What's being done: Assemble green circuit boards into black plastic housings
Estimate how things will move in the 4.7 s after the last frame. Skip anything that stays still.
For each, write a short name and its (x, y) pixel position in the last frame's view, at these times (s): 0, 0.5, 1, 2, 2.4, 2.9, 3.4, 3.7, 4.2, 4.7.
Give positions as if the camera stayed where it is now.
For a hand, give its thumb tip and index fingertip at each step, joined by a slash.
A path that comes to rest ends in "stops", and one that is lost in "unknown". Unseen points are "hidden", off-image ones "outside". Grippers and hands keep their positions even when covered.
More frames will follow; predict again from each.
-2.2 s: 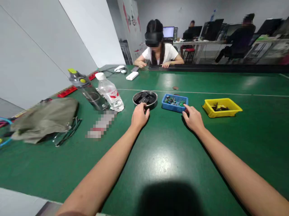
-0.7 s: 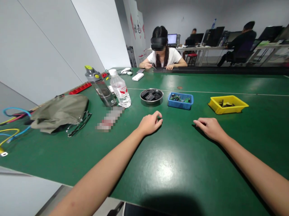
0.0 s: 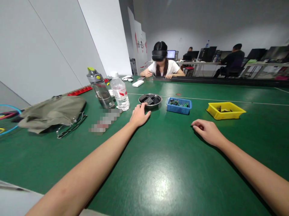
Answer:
round metal bowl: (150, 101) (150, 101) (149, 103) (171, 137) (154, 111) (152, 105) stops
black plastic housing: hidden hidden hidden (185, 135) (196, 123) (183, 134) (175, 136) stops
left hand: (149, 112)/(147, 105) (134, 112)/(129, 109) (144, 111)/(143, 107) (164, 122)/(158, 129) (144, 109)/(144, 115) (178, 137)/(176, 132) (173, 141)/(177, 135) stops
right hand: (193, 126)/(191, 128) (193, 127)/(192, 129) (192, 127)/(192, 129) (182, 138)/(184, 135) (192, 125)/(200, 123) (185, 137)/(184, 135) (179, 142)/(178, 132) (180, 142)/(178, 135) stops

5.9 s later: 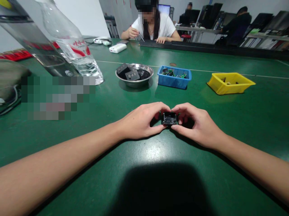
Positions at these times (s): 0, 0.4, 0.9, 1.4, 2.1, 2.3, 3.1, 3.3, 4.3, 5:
black plastic housing: (170, 118) (170, 113) (169, 120) (167, 118) (168, 118) (168, 118) (168, 118) (168, 118) (165, 119) (161, 116)
left hand: (165, 126)/(170, 115) (169, 119)/(166, 115) (167, 116)/(162, 121) (166, 124)/(168, 116) (166, 124)/(168, 115) (166, 124)/(168, 116) (166, 125)/(168, 117) (166, 125)/(168, 116) (166, 127)/(168, 116) (162, 126)/(161, 113)
right hand: (172, 126)/(171, 113) (174, 121)/(172, 113) (175, 119)/(173, 120) (174, 120)/(172, 117) (173, 125)/(170, 115) (173, 125)/(170, 115) (172, 125)/(169, 115) (173, 125)/(170, 115) (173, 125)/(169, 119) (175, 124)/(173, 125)

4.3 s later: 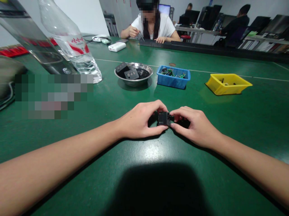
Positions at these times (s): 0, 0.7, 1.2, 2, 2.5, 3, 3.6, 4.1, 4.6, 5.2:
blue plastic tray: (173, 77) (173, 77) (175, 77) (170, 88) (163, 89) (163, 91) (164, 91) (166, 89) (165, 90) (164, 91)
left hand: (165, 127)/(167, 115) (161, 125)/(160, 113) (153, 106)/(151, 106) (157, 102)/(163, 96) (160, 98)/(162, 88) (161, 103)/(162, 93) (158, 102)/(163, 97) (156, 95)/(161, 92) (155, 94)/(160, 91) (151, 88)/(154, 78)
right hand: (171, 125)/(168, 119) (173, 123)/(171, 125) (181, 89)/(181, 85) (186, 103)/(181, 105) (181, 106)/(173, 108) (180, 106)/(173, 109) (182, 106)/(175, 109) (182, 106)/(176, 107) (179, 109)/(176, 108) (178, 108)/(177, 108)

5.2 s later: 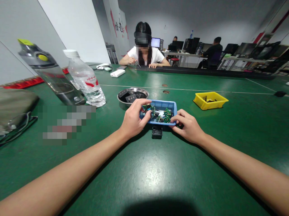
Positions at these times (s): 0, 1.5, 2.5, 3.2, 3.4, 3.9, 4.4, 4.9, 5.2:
blue plastic tray: (159, 113) (160, 111) (171, 101) stops
green circuit board: (149, 110) (144, 103) (169, 137) (174, 130) (174, 130) (174, 130) (171, 139) stops
left hand: (149, 110)/(151, 103) (144, 106)/(145, 99) (165, 140)/(169, 132) (157, 137)/(158, 127) (158, 138)/(157, 126) (158, 135)/(159, 123) (170, 146)/(169, 135) stops
right hand: (172, 125)/(171, 125) (174, 120)/(173, 121) (171, 148)/(168, 131) (174, 136)/(174, 126) (173, 136)/(174, 126) (174, 136)/(174, 127) (172, 146)/(172, 135) stops

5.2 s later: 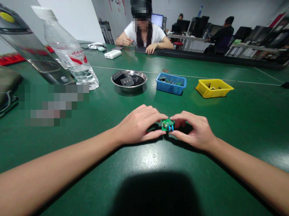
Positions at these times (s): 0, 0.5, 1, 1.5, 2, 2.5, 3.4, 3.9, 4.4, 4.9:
left hand: (166, 132)/(166, 120) (165, 132)/(166, 121) (166, 133)/(166, 122) (167, 134)/(167, 121) (166, 134)/(167, 125) (168, 137)/(170, 125) (165, 130)/(167, 119) (166, 133)/(168, 121) (163, 129)/(163, 125) (164, 129)/(163, 125)
right hand: (170, 133)/(169, 123) (170, 133)/(169, 123) (169, 132)/(169, 122) (166, 136)/(166, 123) (166, 136)/(166, 128) (168, 132)/(165, 133) (169, 134)/(169, 121) (168, 133)/(170, 124) (168, 132)/(171, 122) (169, 132)/(171, 122)

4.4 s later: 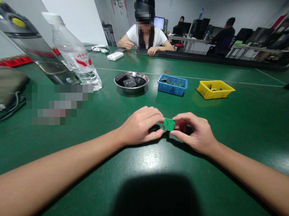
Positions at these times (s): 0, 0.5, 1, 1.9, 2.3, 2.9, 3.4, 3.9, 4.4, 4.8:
green circuit board: (169, 125) (170, 124) (170, 125) (170, 134) (165, 137) (167, 133) (169, 133) (170, 132) (170, 130) (170, 129)
left hand: (165, 129)/(165, 125) (165, 130)/(164, 125) (165, 128)/(164, 125) (167, 132)/(166, 130) (168, 146)/(167, 134) (168, 137)/(165, 135) (168, 138)/(168, 136) (169, 138)/(164, 129) (167, 133)/(165, 132) (166, 131)/(164, 131)
right hand: (170, 132)/(173, 122) (170, 132)/(172, 122) (174, 129)/(172, 121) (172, 128)/(171, 130) (172, 131)/(170, 133) (169, 136)/(166, 131) (167, 141)/(167, 136) (171, 135)/(172, 134) (171, 133)/(174, 134) (171, 133)/(175, 134)

